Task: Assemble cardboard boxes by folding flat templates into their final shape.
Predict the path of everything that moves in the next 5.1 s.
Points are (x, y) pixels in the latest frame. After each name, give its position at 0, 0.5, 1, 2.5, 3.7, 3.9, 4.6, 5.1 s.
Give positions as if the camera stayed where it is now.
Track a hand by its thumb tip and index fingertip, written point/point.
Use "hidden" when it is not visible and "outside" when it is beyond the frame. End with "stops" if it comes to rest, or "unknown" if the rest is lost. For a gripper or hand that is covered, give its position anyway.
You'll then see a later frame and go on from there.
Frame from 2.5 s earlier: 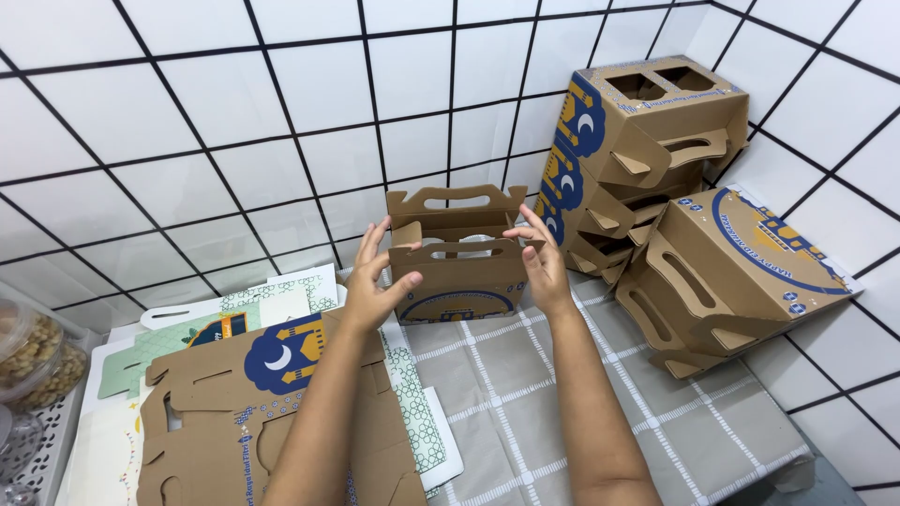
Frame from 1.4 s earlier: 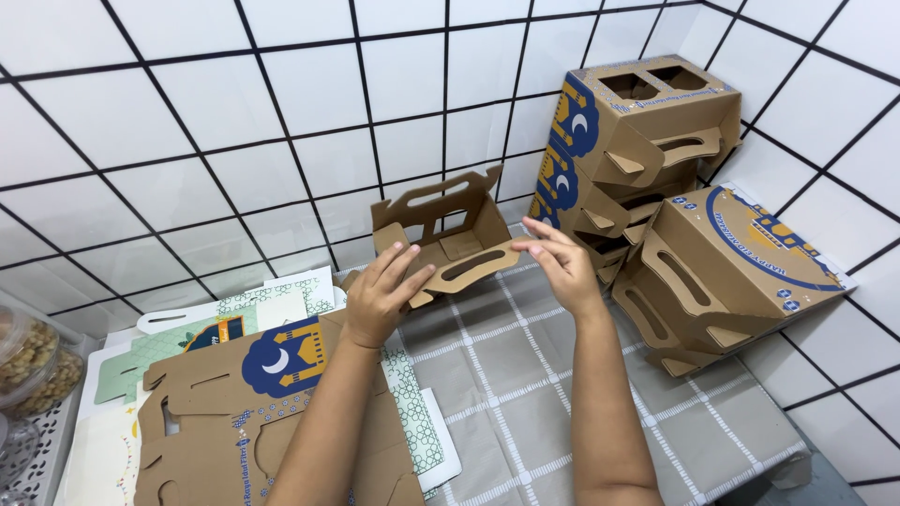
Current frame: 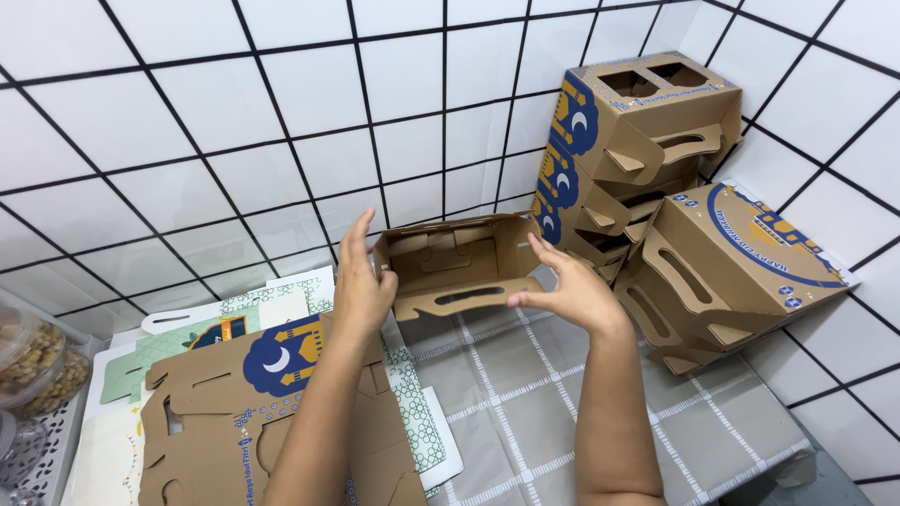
brown cardboard gable box with handle: (456, 264) (458, 260) (461, 258) (462, 260) (462, 263) (464, 263) (463, 261) (470, 281)
left hand: (381, 277)/(369, 213) (378, 269)/(399, 249) (411, 278)/(413, 259) (441, 274)/(452, 261) (409, 261)/(397, 222) (446, 286)/(434, 255) (436, 281)/(395, 224) (424, 291)/(430, 243)
right hand: (509, 301)/(530, 237) (514, 253)/(529, 236) (515, 251)/(534, 244) (493, 268)/(494, 251) (465, 275)/(468, 259) (468, 275)/(470, 259) (466, 271)/(470, 258) (485, 278)/(491, 269)

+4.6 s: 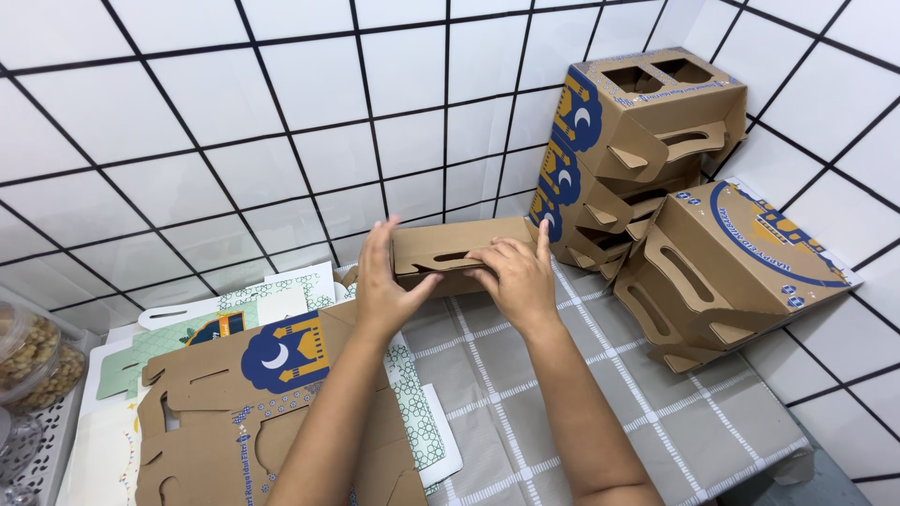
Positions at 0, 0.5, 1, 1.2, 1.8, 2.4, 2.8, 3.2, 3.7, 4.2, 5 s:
brown cardboard gable box with handle: (464, 259) (471, 280) (471, 275) (472, 274) (471, 299) (475, 298) stops
left hand: (436, 279)/(395, 221) (424, 289)/(430, 241) (418, 266)/(424, 248) (421, 261)/(424, 253) (419, 259)/(422, 249) (417, 267)/(417, 258) (416, 270)/(418, 257) (413, 284)/(402, 226) (418, 286)/(418, 240) (417, 273)/(429, 245) (427, 277)/(432, 252)
right hand: (467, 269)/(471, 256) (486, 277)/(492, 267) (481, 264)/(487, 257) (480, 265)/(487, 252) (478, 267)/(481, 251) (473, 272)/(474, 253) (457, 271)/(454, 246) (453, 264)/(455, 258) stops

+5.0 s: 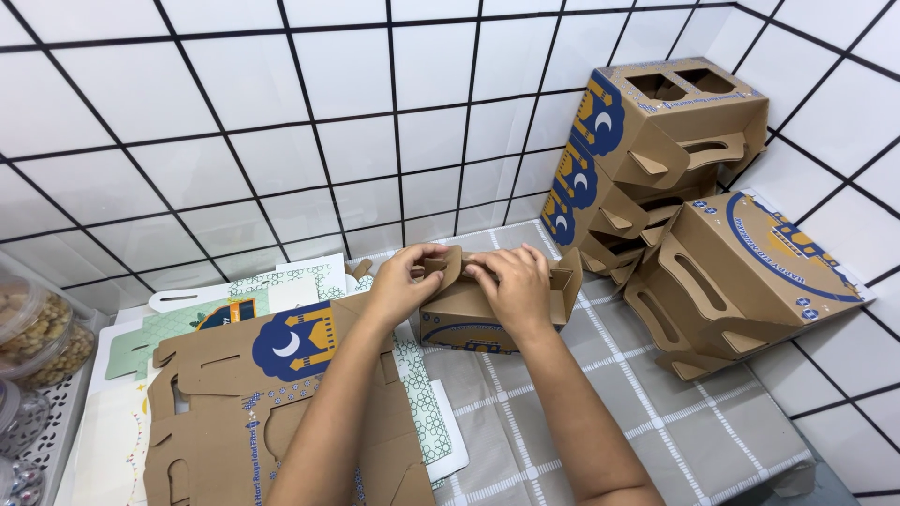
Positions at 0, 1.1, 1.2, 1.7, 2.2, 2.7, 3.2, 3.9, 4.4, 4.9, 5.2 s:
brown cardboard gable box with handle: (491, 299) (458, 255) (462, 259) (471, 274) (472, 271) stops
left hand: (441, 275)/(446, 250) (377, 230)/(380, 221) (383, 231)/(386, 223) (397, 236)/(397, 220) (483, 298)/(492, 253) (477, 305)/(490, 251) (476, 303)/(488, 250) (501, 299)/(498, 232) (518, 286)/(509, 236) (542, 244)/(539, 238) (541, 243)/(537, 240)
right hand: (469, 267)/(470, 259) (580, 240)/(559, 215) (578, 235)/(560, 208) (517, 284)/(538, 244) (547, 273)/(547, 219) (541, 265)/(532, 259) (546, 263)/(531, 256) (549, 259)/(547, 235) (558, 248)/(548, 230) stops

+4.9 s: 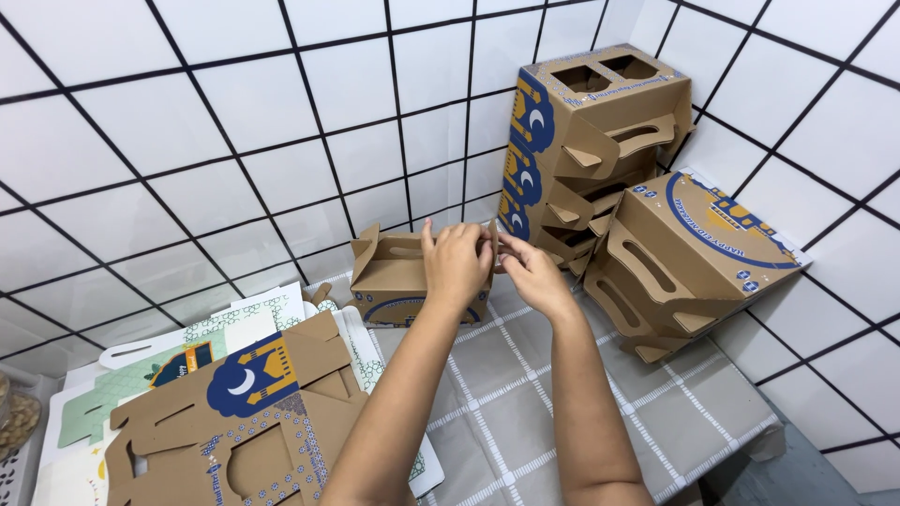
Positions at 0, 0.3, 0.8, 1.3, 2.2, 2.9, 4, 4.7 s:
brown cardboard gable box with handle: (423, 278) (421, 278) (419, 279) (418, 279) (418, 278) (419, 275) (407, 263) (397, 244)
left hand: (489, 245)/(485, 240) (488, 244)/(484, 242) (483, 240)/(480, 242) (481, 248)/(480, 242) (450, 246)/(456, 239) (434, 224)/(422, 182) (373, 298)/(340, 281) (361, 277)/(339, 270)
right hand: (501, 257)/(493, 232) (503, 255)/(497, 233) (498, 259)/(494, 232) (495, 258)/(490, 232) (479, 251)/(473, 235) (460, 253)/(479, 226) (467, 265)/(468, 262) (432, 267)/(456, 249)

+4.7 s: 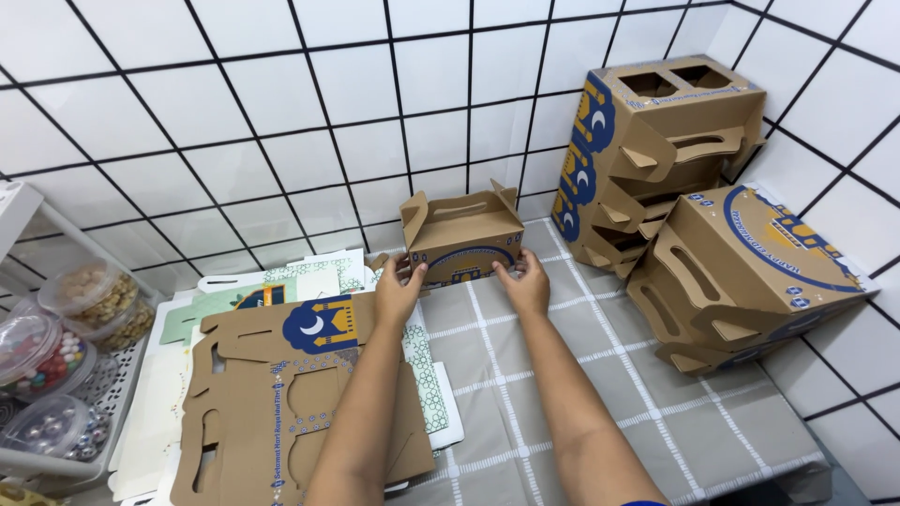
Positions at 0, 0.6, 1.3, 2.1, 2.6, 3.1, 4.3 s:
brown cardboard gable box with handle: (463, 239) (459, 220) (459, 241) (467, 247) (493, 244) (512, 244) (495, 276)
left hand: (426, 264)/(406, 256) (422, 247)/(406, 242) (421, 275)/(405, 269) (426, 281)/(414, 277) (449, 312)/(445, 270) (458, 310)/(450, 264) (441, 292)/(436, 261)
right hand: (493, 266)/(519, 252) (486, 249)/(513, 234) (491, 263)/(514, 257) (506, 268)/(525, 260) (495, 283)/(522, 258) (472, 294)/(492, 266) (492, 237)/(504, 252)

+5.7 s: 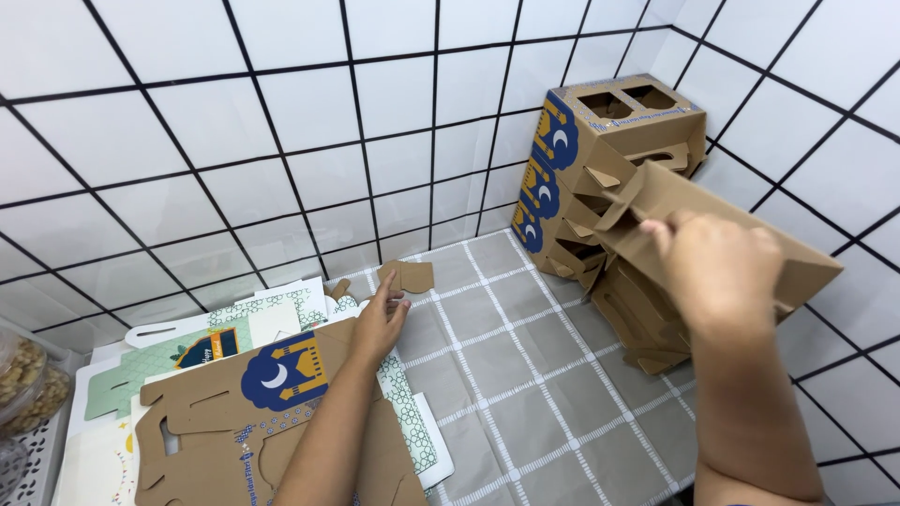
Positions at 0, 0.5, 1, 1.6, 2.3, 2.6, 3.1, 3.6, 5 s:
brown cardboard gable box with handle: (717, 250) (799, 204) (758, 220) (705, 208) stops
flat brown box template with blue moon print: (271, 436) (271, 436) (271, 436) (271, 436) (271, 436) (285, 435) (298, 413) (317, 392) (286, 425)
left hand: (407, 300)/(395, 270) (411, 302)/(397, 270) (411, 300)/(396, 268) (370, 277)/(363, 259) (324, 288)/(308, 272) (286, 366)/(266, 328) (298, 339)/(274, 308) (307, 313)/(274, 303) (273, 319)/(242, 326)
right hand: (647, 220)/(679, 243) (743, 208)/(716, 181) (643, 218)/(686, 179) (380, 323)/(387, 294) (363, 352)/(369, 316) (365, 345)/(369, 318) (426, 284)/(411, 281) (407, 325)/(402, 315) (431, 304)/(410, 299)

